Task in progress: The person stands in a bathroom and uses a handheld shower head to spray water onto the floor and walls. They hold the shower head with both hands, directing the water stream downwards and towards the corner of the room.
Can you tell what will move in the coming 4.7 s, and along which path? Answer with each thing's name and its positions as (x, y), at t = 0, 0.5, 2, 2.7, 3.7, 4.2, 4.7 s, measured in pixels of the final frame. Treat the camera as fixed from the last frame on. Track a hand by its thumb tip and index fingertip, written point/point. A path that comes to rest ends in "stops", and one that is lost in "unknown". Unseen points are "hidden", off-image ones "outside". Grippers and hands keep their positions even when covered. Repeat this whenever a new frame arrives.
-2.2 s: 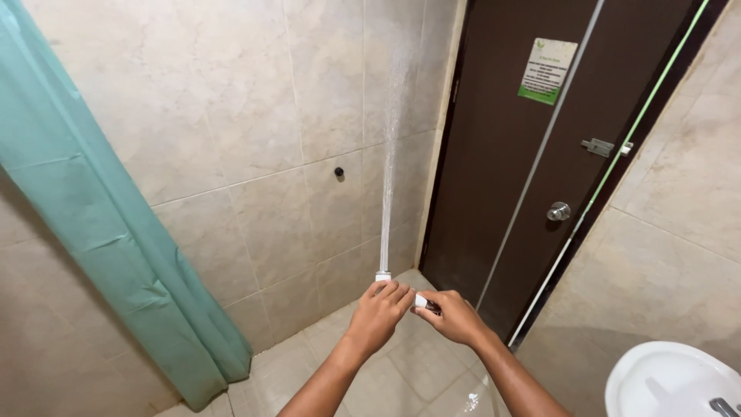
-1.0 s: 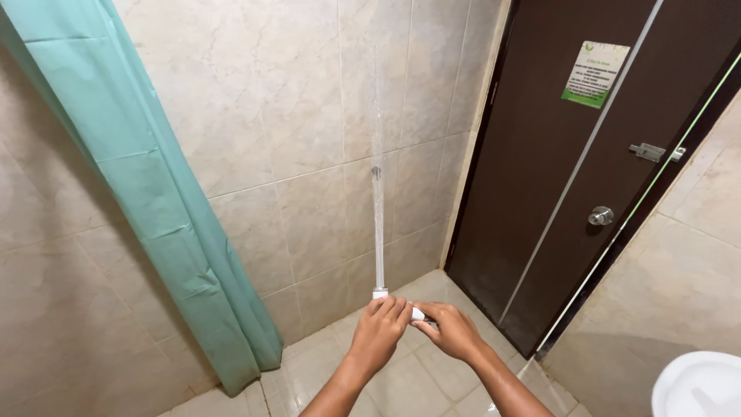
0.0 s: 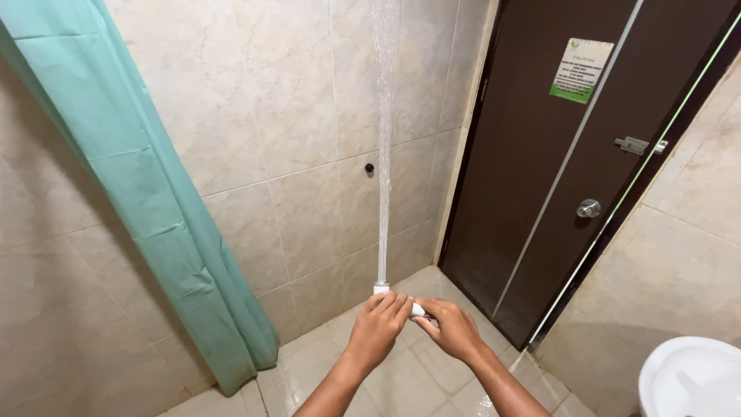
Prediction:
white handheld shower sprayer with hose: (402, 302) (434, 288) (477, 280) (475, 281) (469, 285) (451, 284) (436, 288)
left hand: (397, 317)/(408, 299) (428, 302)/(441, 284) (473, 294)/(486, 277) (468, 294)/(484, 278) (463, 297)/(477, 286) (449, 298)/(461, 283) (433, 301)/(445, 286)
right hand: (414, 319)/(413, 301) (444, 304)/(450, 290) (487, 297)/(490, 286) (486, 298)/(488, 285) (480, 302)/(484, 290) (462, 302)/(470, 294) (446, 304)/(456, 295)

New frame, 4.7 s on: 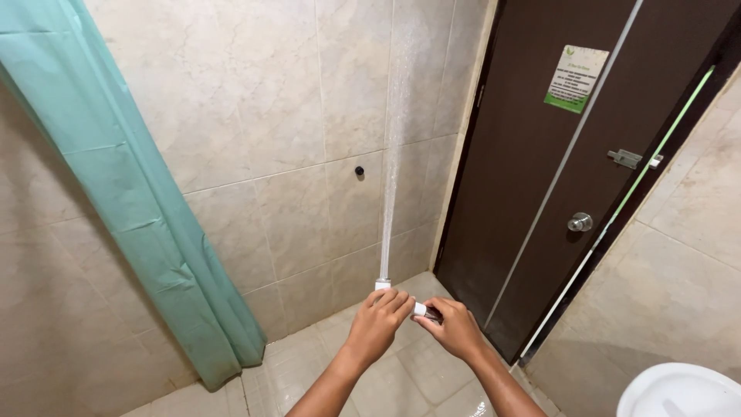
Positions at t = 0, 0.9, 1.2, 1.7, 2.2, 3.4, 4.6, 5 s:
white handheld shower sprayer with hose: (404, 301) (362, 306) (354, 311) (337, 321) (334, 334) (320, 349) (327, 333) (316, 341)
left hand: (398, 315)/(411, 299) (355, 321)/(367, 303) (347, 328)/(358, 308) (331, 339)/(342, 318) (325, 352)/(340, 335) (307, 364)/(322, 355) (320, 353)/(331, 326) (314, 360)/(318, 334)
right hand: (414, 318)/(426, 309) (374, 321)/(383, 310) (368, 326)/(373, 314) (352, 335)/(355, 320) (347, 350)/(352, 338) (330, 367)/(344, 366) (342, 346)/(347, 338) (334, 351)/(328, 340)

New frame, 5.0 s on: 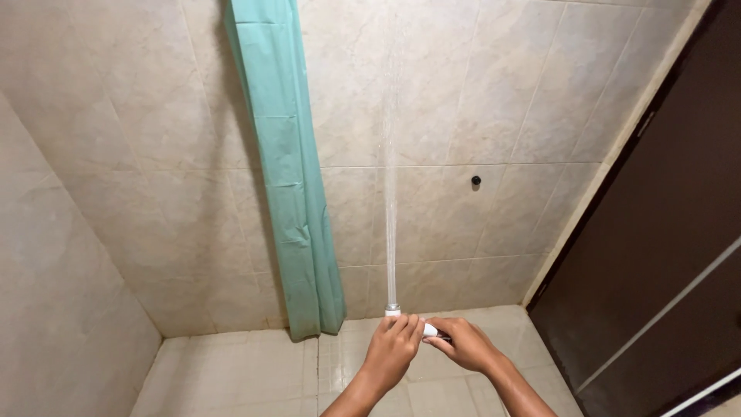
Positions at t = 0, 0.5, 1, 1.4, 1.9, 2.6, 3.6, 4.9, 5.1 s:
white handheld shower sprayer with hose: (415, 324) (399, 331) (389, 335) (391, 336) (397, 336) (422, 328) (451, 326) (428, 328) (437, 331)
left hand: (409, 340)/(419, 318) (394, 347)/(403, 325) (380, 353)/(392, 329) (381, 354)/(395, 336) (387, 352)/(401, 339) (414, 344)/(429, 325) (442, 339)/(457, 323) (418, 344)/(432, 334) (427, 345)/(443, 332)
right hand: (428, 339)/(424, 327) (411, 345)/(412, 334) (401, 349)/(403, 340) (403, 352)/(405, 344) (409, 353)/(408, 343) (435, 346)/(431, 331) (461, 345)/(458, 329) (442, 348)/(439, 334) (450, 350)/(449, 336)

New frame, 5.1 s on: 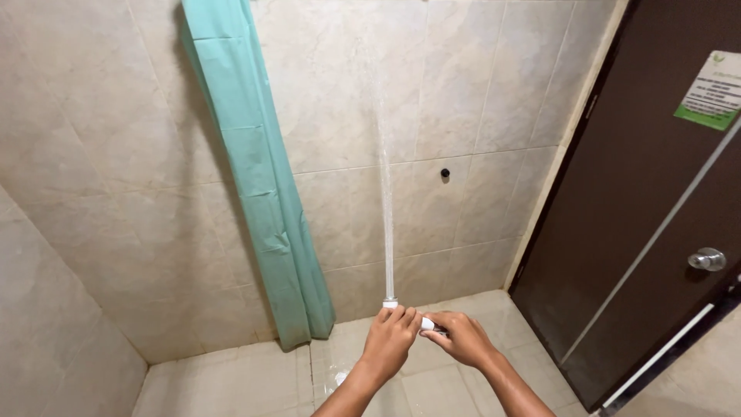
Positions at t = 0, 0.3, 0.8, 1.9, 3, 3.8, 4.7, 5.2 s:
white handheld shower sprayer with hose: (411, 317) (423, 316) (443, 318) (460, 328) (455, 327) (446, 319) (453, 318) (454, 316)
left hand: (402, 332)/(416, 317) (414, 331)/(429, 316) (434, 332)/(448, 321) (451, 340)/(465, 330) (447, 338)/(462, 326) (438, 332)/(452, 322) (442, 330)/(460, 319) (443, 327)/(459, 318)
right hand: (424, 333)/(423, 321) (436, 333)/(435, 321) (454, 336)/(453, 324) (469, 347)/(472, 337) (464, 344)/(468, 339) (455, 338)/(458, 330) (461, 337)/(466, 331) (460, 335)/(468, 332)

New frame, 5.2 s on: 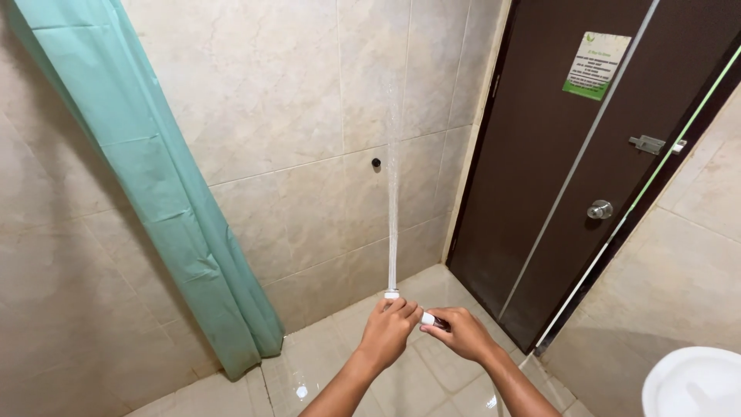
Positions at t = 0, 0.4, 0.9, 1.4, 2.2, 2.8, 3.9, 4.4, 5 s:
white handheld shower sprayer with hose: (412, 310) (417, 308) (427, 308) (434, 312) (454, 318) (463, 321) (459, 347) (459, 349) (461, 333)
left hand: (404, 324)/(418, 312) (408, 321)/(424, 307) (418, 319)/(434, 308) (424, 323)/(441, 312) (442, 329)/(459, 321) (450, 333)/(467, 325) (451, 355)/(460, 358) (454, 359)/(460, 360) (451, 345)/(463, 344)
right hand: (422, 328)/(428, 323) (426, 326)/(433, 321) (435, 327)/(441, 320) (442, 331)/(449, 325) (462, 338)/(467, 330) (472, 341)/(475, 334) (468, 362)/(470, 365) (468, 362)/(472, 369) (471, 351)/(471, 346)

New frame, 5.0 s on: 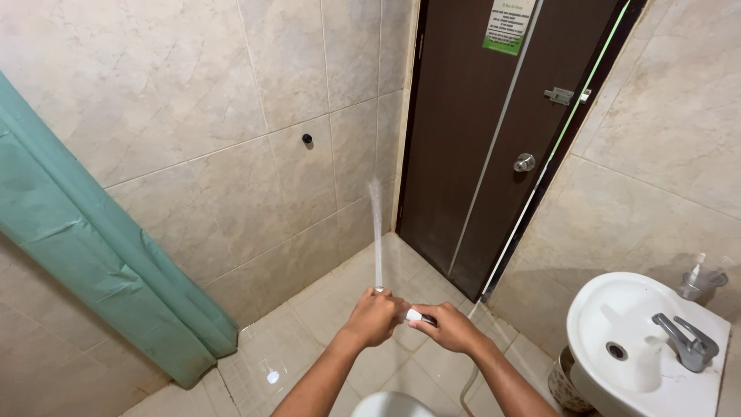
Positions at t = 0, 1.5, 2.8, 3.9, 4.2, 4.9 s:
white handheld shower sprayer with hose: (401, 308) (388, 286) (375, 308) (378, 322) (377, 317) (369, 306)
left hand: (392, 321)/(404, 318) (380, 300)/(394, 282) (374, 323)/(380, 311) (373, 338)/(383, 328) (375, 332)/(382, 322) (369, 325)/(376, 308)
right hand: (410, 325)/(411, 319) (400, 301)/(401, 284) (387, 323)/(384, 311) (389, 336)/(387, 330) (387, 332)/(389, 325) (383, 321)/(383, 307)

